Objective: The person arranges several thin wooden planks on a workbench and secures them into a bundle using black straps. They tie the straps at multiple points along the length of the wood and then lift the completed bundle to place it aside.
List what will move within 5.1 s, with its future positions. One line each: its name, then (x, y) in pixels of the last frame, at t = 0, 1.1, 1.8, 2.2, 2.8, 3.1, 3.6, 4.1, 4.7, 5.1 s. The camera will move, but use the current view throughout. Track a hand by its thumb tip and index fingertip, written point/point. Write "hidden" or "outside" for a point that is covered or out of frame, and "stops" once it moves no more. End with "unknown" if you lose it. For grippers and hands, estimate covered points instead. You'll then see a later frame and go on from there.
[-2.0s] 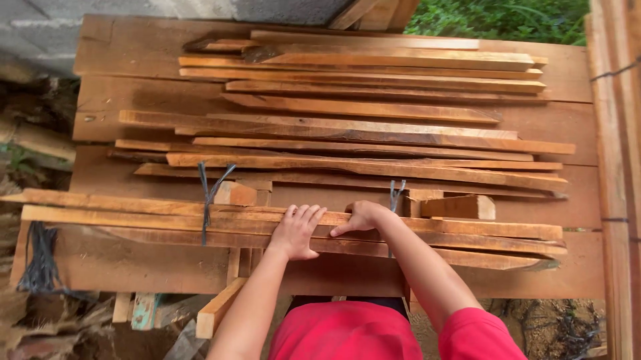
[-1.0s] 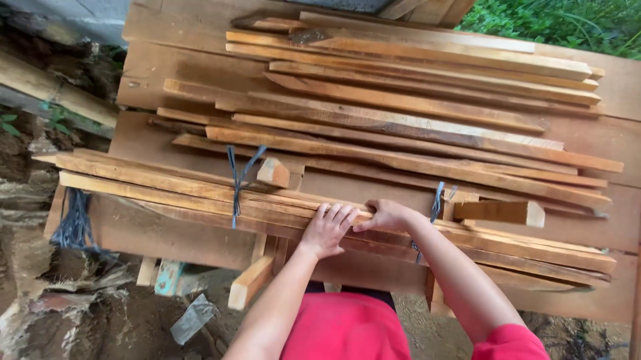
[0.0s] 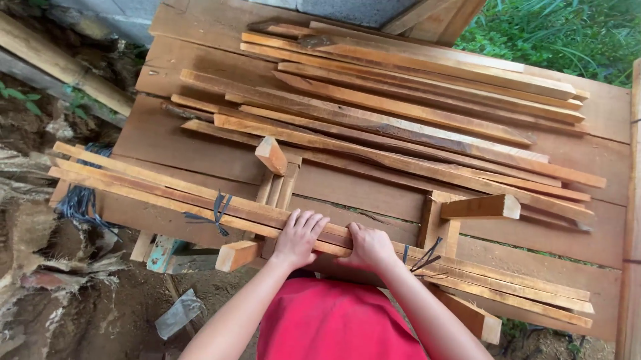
bundle of wooden planks tied with black straps: (320, 236) (321, 233) (315, 227) (302, 219) (299, 227) (295, 222) (298, 229) (318, 227) (321, 224) (326, 229)
left hand: (310, 254)/(326, 219) (303, 222)/(319, 228) (286, 193)/(274, 216) (282, 192)/(275, 219) (275, 211)/(276, 220) (252, 199)/(246, 218) (255, 200)/(254, 217) (323, 215)/(333, 229) (328, 218)/(327, 235) (329, 221)/(329, 236)
right hand: (338, 260)/(352, 234) (334, 232)/(336, 227) (297, 245)/(305, 212) (285, 230)/(297, 207) (279, 223)/(281, 206) (250, 195)/(255, 191) (259, 204)/(263, 195) (339, 246)/(351, 224) (366, 261)/(375, 221) (369, 260)/(379, 230)

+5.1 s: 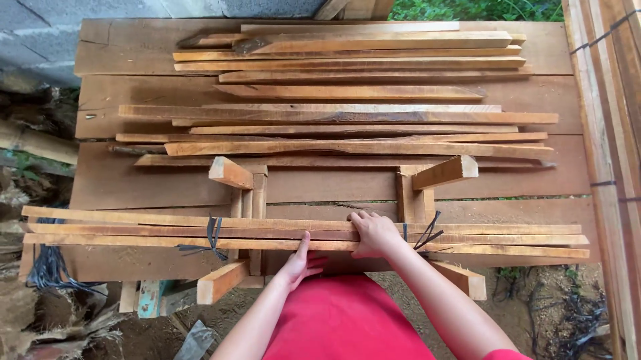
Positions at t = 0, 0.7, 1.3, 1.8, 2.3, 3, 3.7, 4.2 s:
bundle of wooden planks tied with black straps: (306, 235) (287, 230) (306, 231) (292, 235) (288, 239) (303, 234) (445, 253) outside
left hand: (306, 228)/(312, 241) (303, 224)/(314, 234) (353, 227)/(360, 219) (318, 261)/(336, 247) (250, 253)/(262, 235) (245, 244)/(258, 227) (339, 290)/(313, 232) (627, 264)/(567, 221)
right hand: (354, 255)/(357, 223) (350, 248)/(365, 232) (375, 232)/(376, 223) (400, 245)/(387, 215) (422, 260)/(414, 216) (415, 254)/(404, 217) (596, 292)/(591, 223) outside

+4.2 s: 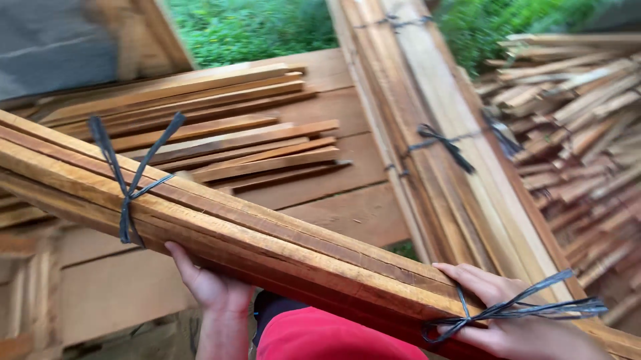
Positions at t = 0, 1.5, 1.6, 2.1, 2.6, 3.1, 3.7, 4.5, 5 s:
bundle of wooden planks tied with black straps: (275, 255) (474, 138) (476, 135) (475, 134) (480, 128) (480, 125) (482, 122) (464, 120) (463, 119)
left hand: (166, 250)/(204, 222) (447, 58)/(423, 80) (448, 62)/(420, 71) (433, 95)/(411, 80) (435, 93)/(419, 80) (435, 92)/(420, 76) (436, 111)/(414, 102) (440, 130)/(427, 113) (443, 119)/(424, 110)
right hand: (437, 327)/(432, 274) (513, 202)/(500, 205) (509, 202)/(498, 205) (480, 195)/(513, 187) (479, 211)/(519, 185) (472, 208)/(512, 190) (497, 123)/(495, 133) (470, 122)/(460, 129) (468, 120)/(478, 113)

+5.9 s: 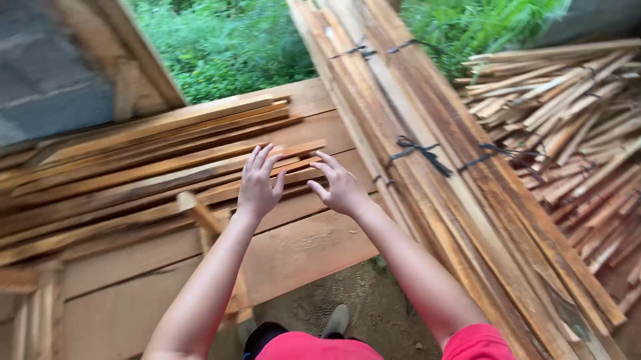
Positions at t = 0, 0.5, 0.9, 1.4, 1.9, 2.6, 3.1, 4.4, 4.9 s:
pair of long thin wooden planks, pale and brown: (135, 146) (135, 146) (135, 146) (135, 146) (135, 146) (135, 146) (135, 146) (135, 146) (171, 163)
left hand: (285, 171)/(282, 155) (144, 211)/(140, 199) (84, 230)/(82, 220) (49, 243)/(54, 240) (39, 240)/(44, 241) (125, 245)/(125, 240) (128, 256)/(124, 242) (127, 176)/(120, 164) (133, 179)/(127, 167)
right hand: (313, 184)/(313, 166) (172, 206)/(168, 190) (158, 208)/(163, 197) (155, 206)/(163, 196) (151, 211)/(164, 199) (182, 232)/(190, 222) (183, 226)/(181, 205) (185, 156)/(187, 136) (200, 164)/(199, 146)

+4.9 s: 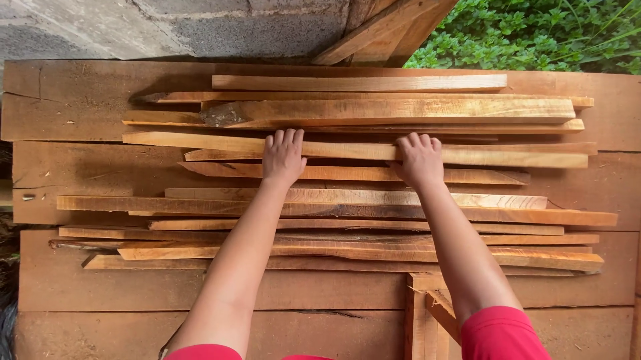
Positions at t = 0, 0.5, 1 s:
pair of long thin wooden planks, pale and brown: (356, 151) (353, 159) (350, 215)
left hand: (302, 160)/(298, 138) (293, 168)/(295, 148) (278, 220)/(279, 204)
right hand: (393, 167)/(402, 140) (405, 173)/(406, 154) (390, 233)/(392, 214)

